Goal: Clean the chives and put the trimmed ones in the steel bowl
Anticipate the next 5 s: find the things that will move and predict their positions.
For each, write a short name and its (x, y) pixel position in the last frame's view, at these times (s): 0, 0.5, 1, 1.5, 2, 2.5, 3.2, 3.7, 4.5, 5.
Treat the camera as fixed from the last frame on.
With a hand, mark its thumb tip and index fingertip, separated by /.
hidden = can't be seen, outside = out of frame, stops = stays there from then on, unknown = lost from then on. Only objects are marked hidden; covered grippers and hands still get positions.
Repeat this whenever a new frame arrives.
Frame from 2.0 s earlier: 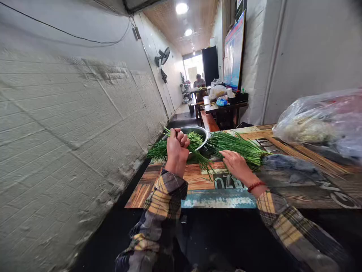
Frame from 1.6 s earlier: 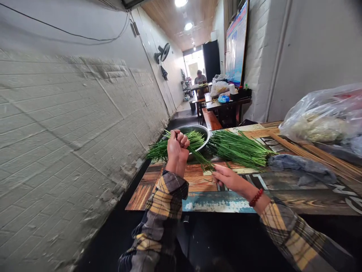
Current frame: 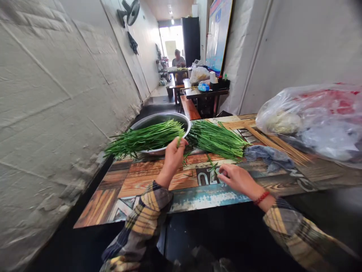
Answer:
small bunch of green chives: (179, 144) (195, 151) (199, 158) (209, 165) (193, 151) (194, 152) (192, 151) (192, 151) (200, 156) (204, 159)
left hand: (184, 141)/(185, 146) (201, 145)/(204, 151) (205, 155)/(209, 159) (208, 165)/(211, 168) (199, 150)/(199, 155) (199, 149)/(204, 155) (198, 148)/(202, 153) (198, 148)/(202, 154) (205, 155)/(208, 156) (208, 161)/(212, 155)
right hand: (219, 174)/(221, 173) (227, 163)/(229, 167) (219, 164)/(219, 161) (225, 166)/(227, 165) (239, 162)/(240, 159) (233, 160)/(234, 161) (231, 164)/(227, 162) (231, 156)/(232, 156) (228, 156)/(231, 152) (222, 160)/(224, 154)

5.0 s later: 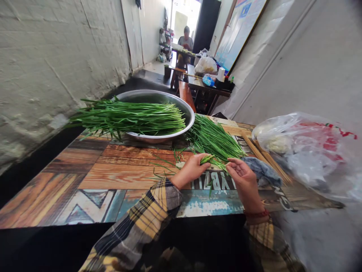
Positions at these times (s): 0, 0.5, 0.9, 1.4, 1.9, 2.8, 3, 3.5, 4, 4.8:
small bunch of green chives: (205, 160) (202, 158) (198, 154) (199, 155) (198, 154) (200, 156) (198, 154) (200, 156) (206, 159) (210, 160)
left hand: (211, 164)/(215, 158) (206, 163)/(207, 163) (204, 157)/(205, 158) (204, 158)/(206, 159) (202, 157)/(202, 162) (205, 159)/(203, 163) (202, 156)/(201, 161) (206, 157)/(208, 158) (211, 159)/(210, 166) (208, 163)/(211, 166)
right hand: (228, 167)/(229, 160) (230, 168)/(230, 160) (233, 170)/(232, 166) (216, 161)/(215, 161) (233, 153)/(231, 155) (222, 149)/(221, 153) (234, 150)/(232, 156) (222, 154)/(220, 153) (217, 158)/(214, 161) (220, 154)/(217, 155)

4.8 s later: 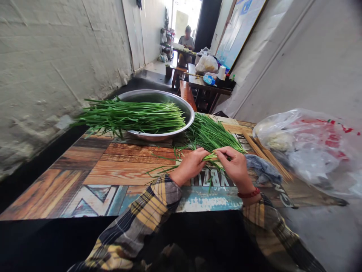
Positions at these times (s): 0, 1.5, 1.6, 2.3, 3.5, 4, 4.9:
small bunch of green chives: (208, 157) (172, 141) (175, 144) (164, 127) (205, 149) (207, 155) (208, 157)
left hand: (207, 160)/(210, 162) (179, 128)/(181, 132) (182, 130)/(184, 133) (165, 101)/(170, 110) (216, 153)/(214, 154) (214, 159)/(217, 157) (215, 161)/(209, 166)
right hand: (218, 151)/(215, 152) (243, 151)/(234, 149) (248, 154)/(237, 149) (244, 144)/(233, 140) (235, 166)/(233, 165) (223, 163)/(221, 162) (220, 163)/(217, 163)

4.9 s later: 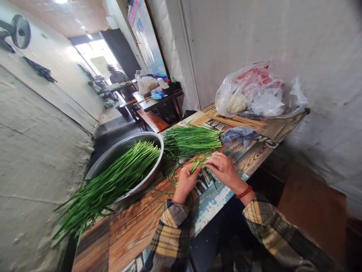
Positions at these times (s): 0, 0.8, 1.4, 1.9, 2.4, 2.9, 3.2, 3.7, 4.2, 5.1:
small bunch of green chives: (195, 167) (195, 167) (191, 166) (184, 164) (181, 165) (194, 169) (195, 169) (193, 167) (191, 165) (195, 168)
left hand: (201, 166)/(201, 173) (200, 167)/(199, 175) (196, 166)/(196, 171) (189, 162)/(193, 165) (187, 161)/(190, 162) (201, 168)/(203, 170) (201, 168)/(201, 173) (197, 166)/(195, 171) (194, 164)/(193, 171) (201, 169)/(202, 172)
right hand: (205, 165)/(204, 166) (208, 165)/(206, 159) (213, 162)/(211, 163) (218, 159)/(216, 159) (217, 158)/(215, 158) (211, 162)/(208, 162) (206, 166)/(204, 165) (227, 152)/(226, 154) (223, 156)/(222, 157) (208, 165)/(208, 151)

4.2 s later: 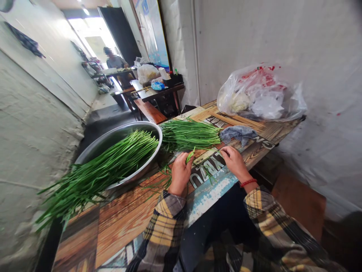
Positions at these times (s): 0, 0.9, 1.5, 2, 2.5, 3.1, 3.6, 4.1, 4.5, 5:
small bunch of green chives: (189, 158) (193, 161) (195, 162) (197, 162) (197, 162) (191, 160) (179, 158) (197, 164) (195, 165) (182, 160)
left hand: (192, 157)/(190, 164) (198, 163)/(199, 166) (198, 163)/(196, 167) (198, 164)/(197, 167) (199, 165)/(201, 164) (193, 159)/(194, 164) (185, 154)/(188, 158) (197, 165)/(201, 164) (196, 165)/(199, 167) (188, 156)/(190, 162)
right hand: (221, 152)/(219, 153) (206, 160)/(207, 146) (202, 161)/(200, 162) (212, 152)/(211, 154) (204, 158)/(201, 158) (213, 149)/(210, 145) (211, 147)/(210, 149) (203, 162)/(202, 163) (203, 160)/(201, 161) (217, 142)/(216, 142)

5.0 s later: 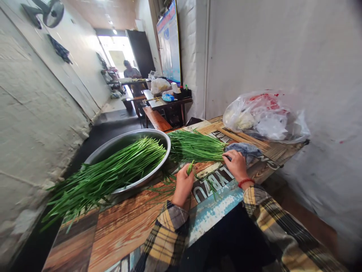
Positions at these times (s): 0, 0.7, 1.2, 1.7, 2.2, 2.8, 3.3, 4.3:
small bunch of green chives: (189, 170) (203, 175) (203, 176) (203, 175) (204, 177) (205, 179) (197, 172) (191, 169)
left hand: (195, 167)/(197, 173) (200, 177)/(206, 177) (203, 176)/(204, 180) (202, 176)/(203, 180) (202, 179)/(204, 182) (202, 177)/(206, 180) (204, 172)/(202, 177) (197, 167)/(199, 173)
right hand: (224, 156)/(222, 156) (213, 173)/(210, 173) (211, 178)/(207, 171) (211, 175)/(209, 172) (212, 176)/(209, 176) (219, 167)/(217, 170) (216, 171)/(215, 168) (222, 164)/(221, 164)

